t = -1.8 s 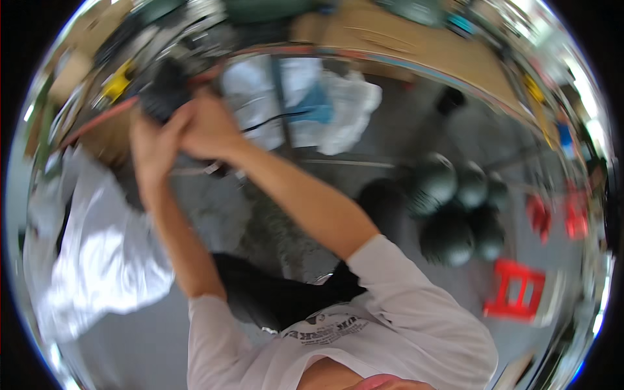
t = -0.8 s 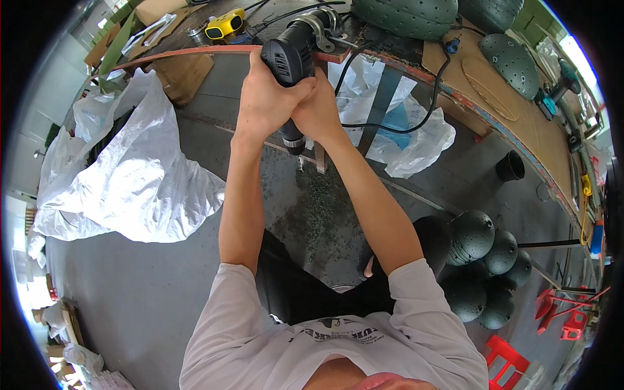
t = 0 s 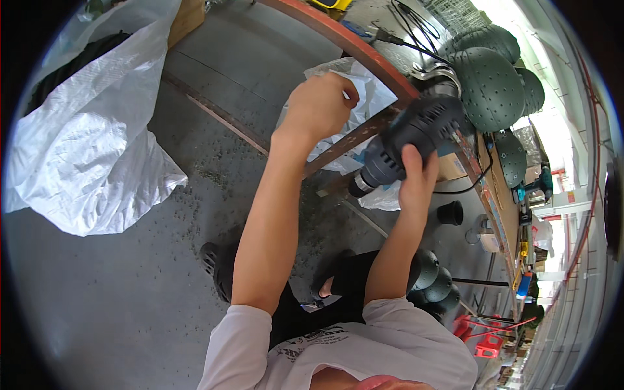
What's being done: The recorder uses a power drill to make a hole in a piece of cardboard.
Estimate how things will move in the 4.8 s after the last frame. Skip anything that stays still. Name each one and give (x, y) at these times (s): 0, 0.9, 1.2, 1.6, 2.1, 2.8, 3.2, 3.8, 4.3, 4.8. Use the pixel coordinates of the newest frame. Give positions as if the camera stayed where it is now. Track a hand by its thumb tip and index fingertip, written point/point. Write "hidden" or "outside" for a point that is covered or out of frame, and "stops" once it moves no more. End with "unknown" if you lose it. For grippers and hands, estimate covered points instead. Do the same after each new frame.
left hand: (351, 100)/(353, 97) (402, 103)/(416, 65) (404, 98)/(413, 63) (404, 87)/(412, 72) (405, 87)/(414, 70) (399, 90)/(405, 68) (403, 87)/(411, 68) (406, 102)/(423, 77) (398, 82)/(418, 74) (383, 74)/(413, 69)
right hand: (403, 144)/(416, 125) (505, 133)/(497, 108) (484, 78)/(444, 70) (486, 68)/(435, 79) (461, 55)/(433, 80) (485, 71)/(426, 79) (489, 64)/(432, 78) (476, 85)/(470, 77) (422, 129)/(443, 110) (414, 133)/(438, 107)

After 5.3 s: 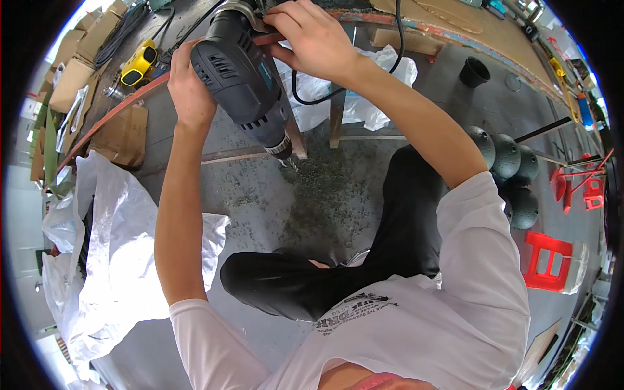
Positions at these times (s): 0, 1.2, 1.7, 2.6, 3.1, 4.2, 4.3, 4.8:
left hand: (219, 61)/(210, 40) (220, 68)/(209, 54) (203, 76)/(181, 61) (203, 63)/(194, 47) (217, 63)/(207, 44) (230, 55)/(216, 33) (227, 59)/(212, 37) (230, 58)/(215, 38)
right hand: (271, 46)/(274, 22) (270, 42)/(270, 26) (261, 55)/(261, 30) (273, 49)/(272, 24) (272, 45)/(267, 24) (285, 49)/(271, 20) (281, 51)/(266, 22) (275, 53)/(263, 23)

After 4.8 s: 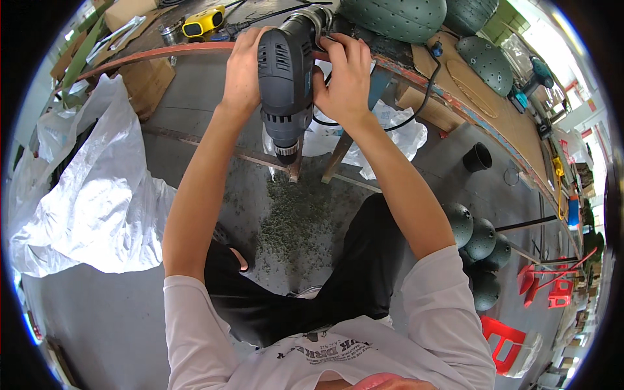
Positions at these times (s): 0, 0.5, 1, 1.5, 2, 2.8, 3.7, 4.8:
brown cardboard sheet: (132, 34) (132, 34) (132, 34) (132, 34) (132, 34) (132, 34) (144, 35) (103, 26)
left hand: (282, 57)/(280, 34) (260, 99)/(259, 68) (223, 159)/(224, 158) (236, 179)/(230, 167) (231, 185)/(228, 173) (89, 51)/(89, 51) (118, 42)/(108, 45) unknown
right hand: (320, 71)/(324, 41) (354, 96)/(360, 73) (366, 182)/(371, 175) (363, 172)/(371, 175) (360, 175)/(361, 173) (368, 167)/(372, 168) (418, 252)/(418, 262) (406, 206)/(408, 215)

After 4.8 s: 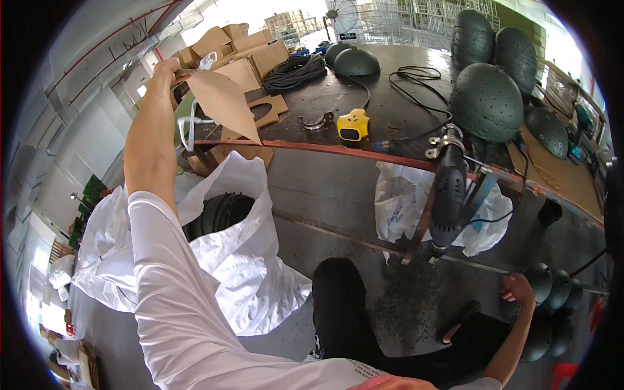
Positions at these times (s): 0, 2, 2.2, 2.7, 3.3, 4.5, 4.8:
brown cardboard sheet: (224, 102) (446, 334) (443, 338) (434, 340) (434, 339) (438, 332) (438, 337)
left hand: (177, 65)/(180, 65) (450, 313)/(448, 307) (440, 321)/(439, 318) (441, 318)/(437, 320) (440, 323)/(436, 321) (433, 317)/(429, 312) (435, 318)/(426, 314)
right hand: (505, 279)/(506, 285) (454, 312)/(459, 311) (444, 320)/(453, 321) (443, 315)/(449, 319) (443, 320)/(453, 323) (459, 300)/(460, 302) (463, 292)/(466, 304)

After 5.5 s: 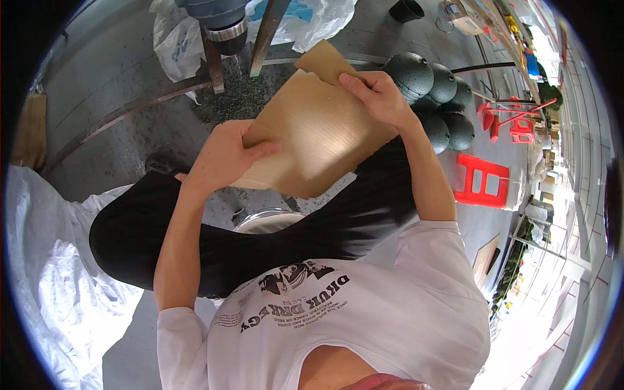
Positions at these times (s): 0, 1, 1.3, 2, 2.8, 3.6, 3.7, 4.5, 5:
brown cardboard sheet: (312, 135) (324, 130) (330, 135) (150, 329) hidden hidden hidden hidden hidden
narrow torn cardboard strip: (330, 62) (334, 58) (358, 67) (394, 69) (381, 65) (342, 65) (334, 72) (312, 136) (293, 124)
left hand: (274, 145)/(268, 138) (283, 153)/(269, 153) (292, 166)/(281, 156) (31, 259)/(20, 228) unknown
right hand: (339, 79)/(340, 91) (356, 77)/(355, 88) (359, 76)/(367, 87) (395, 67)/(396, 74) (385, 74)/(384, 75) (345, 95)/(338, 105) (337, 101)/(329, 111) (326, 101)/(305, 90) (334, 91)/(310, 84)

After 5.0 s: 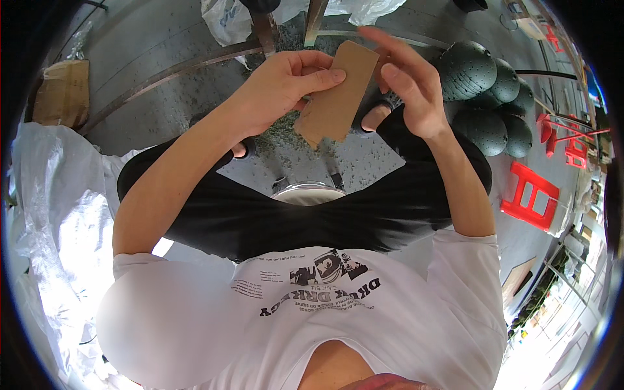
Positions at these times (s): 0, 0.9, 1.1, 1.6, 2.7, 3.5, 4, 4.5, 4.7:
narrow torn cardboard strip: (338, 93) (358, 58) (359, 59) (353, 71) (331, 95) (344, 75) (352, 62) (340, 58) (344, 61)
left hand: (343, 75)/(343, 75) (341, 72)/(338, 82) (341, 75)/(339, 85) (341, 99)/(335, 83) (342, 78)/(337, 74) (316, 76)/(318, 59) (299, 63)/(299, 61) (300, 60)/(297, 49) (302, 60)/(301, 50)
right hand: (384, 61)/(358, 51) (411, 33)/(402, 54) (409, 34)/(400, 50) (388, 53)/(383, 56) (363, 73)/(357, 79) (400, 76)/(380, 60) (400, 58)/(396, 41) (393, 61)/(383, 53) (396, 62)/(380, 52)

